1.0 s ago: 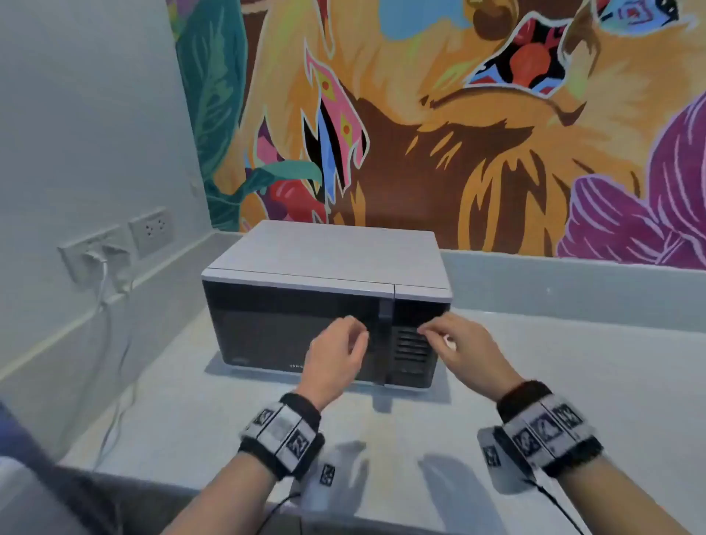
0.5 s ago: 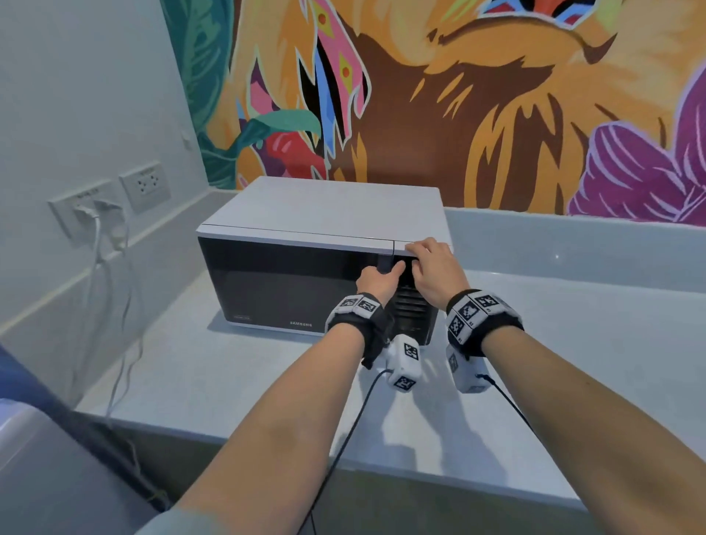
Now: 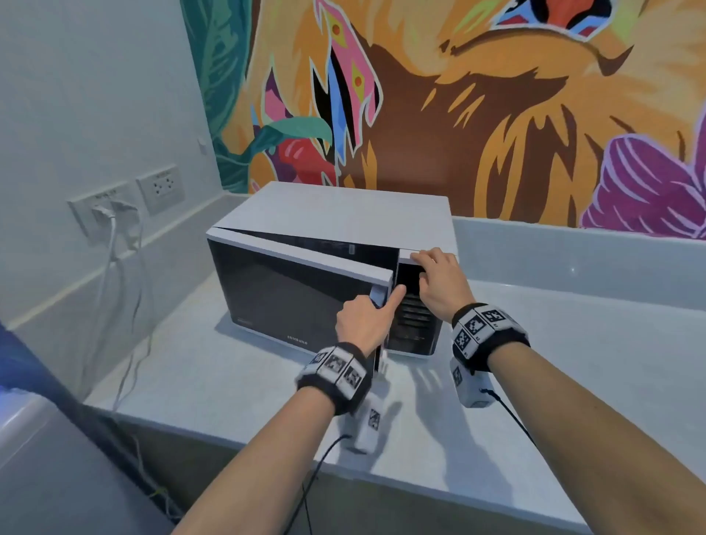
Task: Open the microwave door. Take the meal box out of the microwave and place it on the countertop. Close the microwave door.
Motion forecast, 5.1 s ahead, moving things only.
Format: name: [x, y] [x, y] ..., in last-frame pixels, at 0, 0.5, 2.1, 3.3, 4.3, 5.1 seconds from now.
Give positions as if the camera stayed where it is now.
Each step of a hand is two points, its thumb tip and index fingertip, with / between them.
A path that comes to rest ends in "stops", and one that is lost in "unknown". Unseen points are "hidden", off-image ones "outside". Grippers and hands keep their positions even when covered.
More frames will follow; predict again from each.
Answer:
black microwave door with white edge: [299, 297] [250, 324] [168, 337] [168, 337] [160, 349] [290, 311]
white rectangular meal box: hidden [312, 281] [315, 272] [507, 402] [513, 396] [513, 396]
left hand: [406, 285]/[382, 320] [344, 327]/[314, 330] [278, 277]/[274, 279] [449, 390]/[442, 386] [186, 306]/[170, 281] [357, 328]/[348, 289]
right hand: [425, 273]/[414, 253] [410, 278]/[413, 258] [352, 286]/[354, 291] [546, 421]/[564, 420] [419, 281]/[421, 260] [422, 271]/[425, 263]

